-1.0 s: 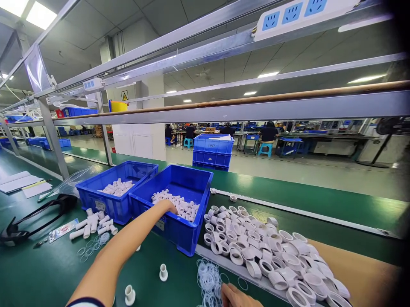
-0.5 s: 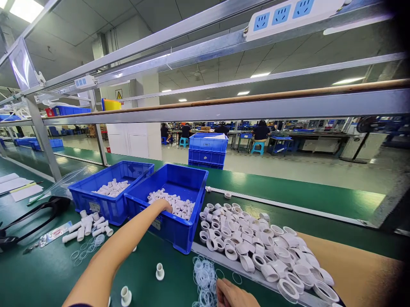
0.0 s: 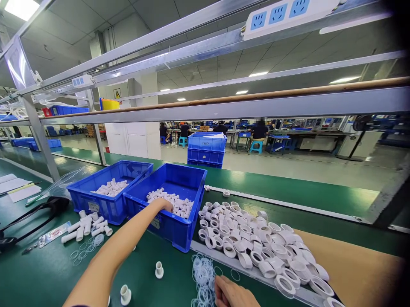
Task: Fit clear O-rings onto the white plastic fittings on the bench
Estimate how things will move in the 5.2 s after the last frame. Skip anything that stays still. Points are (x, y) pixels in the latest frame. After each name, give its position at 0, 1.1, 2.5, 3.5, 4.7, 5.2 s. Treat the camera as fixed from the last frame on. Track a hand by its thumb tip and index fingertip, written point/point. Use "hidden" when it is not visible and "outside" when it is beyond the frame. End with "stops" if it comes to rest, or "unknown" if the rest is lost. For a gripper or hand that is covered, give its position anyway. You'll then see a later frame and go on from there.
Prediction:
white flanged plastic fitting: hidden (194, 295) (200, 298) (201, 297) (145, 257) (145, 257)
left hand: (177, 214)/(173, 213) (190, 281)/(188, 276) (204, 300)/(197, 292) (198, 294)/(201, 297) (169, 206)/(169, 207) (179, 219)/(175, 217)

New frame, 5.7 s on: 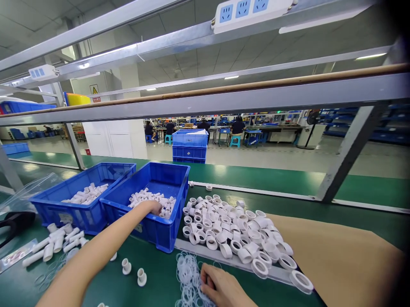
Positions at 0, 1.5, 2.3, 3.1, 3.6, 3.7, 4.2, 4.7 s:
white flanged plastic fitting: hidden (183, 304) outside (180, 302) (182, 305) (182, 306) (183, 295) (182, 301)
right hand: (208, 288)/(205, 286) (194, 299)/(193, 306) outside (188, 298)/outside outside/(183, 298) outside/(179, 300) (186, 294)/(186, 293) (185, 297)/(186, 298)

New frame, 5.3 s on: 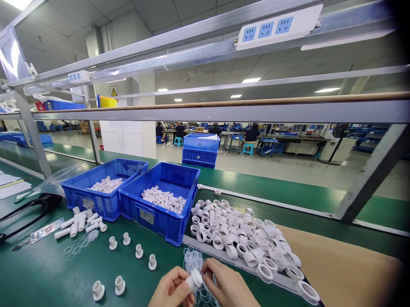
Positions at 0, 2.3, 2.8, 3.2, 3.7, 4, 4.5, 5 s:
white flanged plastic fitting: (193, 281) hidden hidden hidden (158, 301) stops
long white plastic tube fitting: hidden hidden hidden (115, 168) (152, 246) (175, 267) (174, 258) (192, 279)
long white plastic tube fitting: hidden hidden hidden hidden (145, 263) (168, 285) (172, 293) outside

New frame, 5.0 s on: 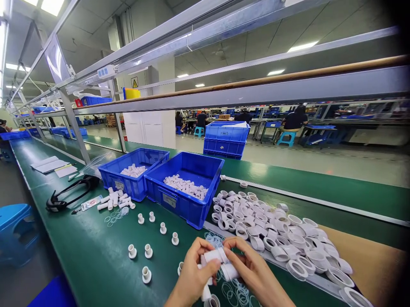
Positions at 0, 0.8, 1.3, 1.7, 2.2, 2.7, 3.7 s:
long white plastic tube fitting: (215, 257) (218, 263) (216, 259) (219, 262) (218, 261) (201, 266) hidden
long white plastic tube fitting: (204, 290) (205, 268) (207, 291) (204, 293) (202, 290) (181, 293) hidden
short white threaded fitting: (229, 272) (238, 275) (240, 289) (239, 293) (242, 287) (244, 284) (246, 273)
left hand: (219, 258)/(213, 252) (222, 272)/(217, 245) (221, 263)/(218, 249) (221, 263)/(220, 259) (214, 255)/(219, 261) (197, 254)/(204, 263) (179, 269)/(184, 266)
right hand: (224, 246)/(225, 255) (230, 249)/(232, 260) (227, 259)/(231, 270) (225, 258)/(219, 251) (227, 256)/(223, 254) (233, 254)/(230, 253) (226, 258)/(229, 269)

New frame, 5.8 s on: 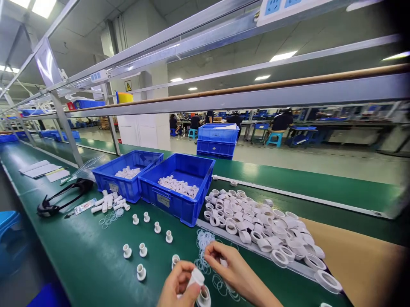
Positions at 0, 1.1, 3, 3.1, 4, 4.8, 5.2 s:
short white threaded fitting: (224, 263) (224, 277) hidden hidden hidden hidden (225, 266)
white flanged plastic fitting: (141, 272) (141, 272) (143, 277) (156, 279) (191, 280) (181, 268) (194, 278)
left hand: (202, 281)/(197, 267) (195, 279)/(195, 272) (142, 284)/(144, 284) (157, 287)/(159, 285) (185, 253)/(191, 260) (181, 255)/(184, 255) (199, 279)/(196, 257)
right hand: (205, 255)/(209, 264) (200, 275)/(198, 273) unknown

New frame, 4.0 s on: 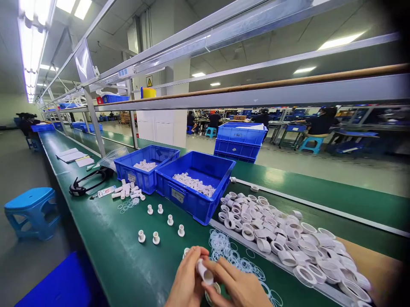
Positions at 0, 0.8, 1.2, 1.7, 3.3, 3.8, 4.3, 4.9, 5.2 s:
short white threaded fitting: hidden hidden (241, 267) (243, 284) hidden (246, 285) (223, 279) (205, 285) (206, 281)
white flanged plastic fitting: (204, 272) (195, 260) (207, 272) (207, 273) (183, 273) (183, 273) (183, 273) hidden hidden
white flanged plastic fitting: (156, 238) (156, 238) (156, 238) (156, 238) (156, 239) (167, 258) (165, 254) stops
left hand: (201, 246)/(205, 254) (196, 247)/(198, 248) (214, 273)/(209, 252) (212, 269)/(210, 263) (154, 238)/(159, 232) (175, 265)/(176, 241) unknown

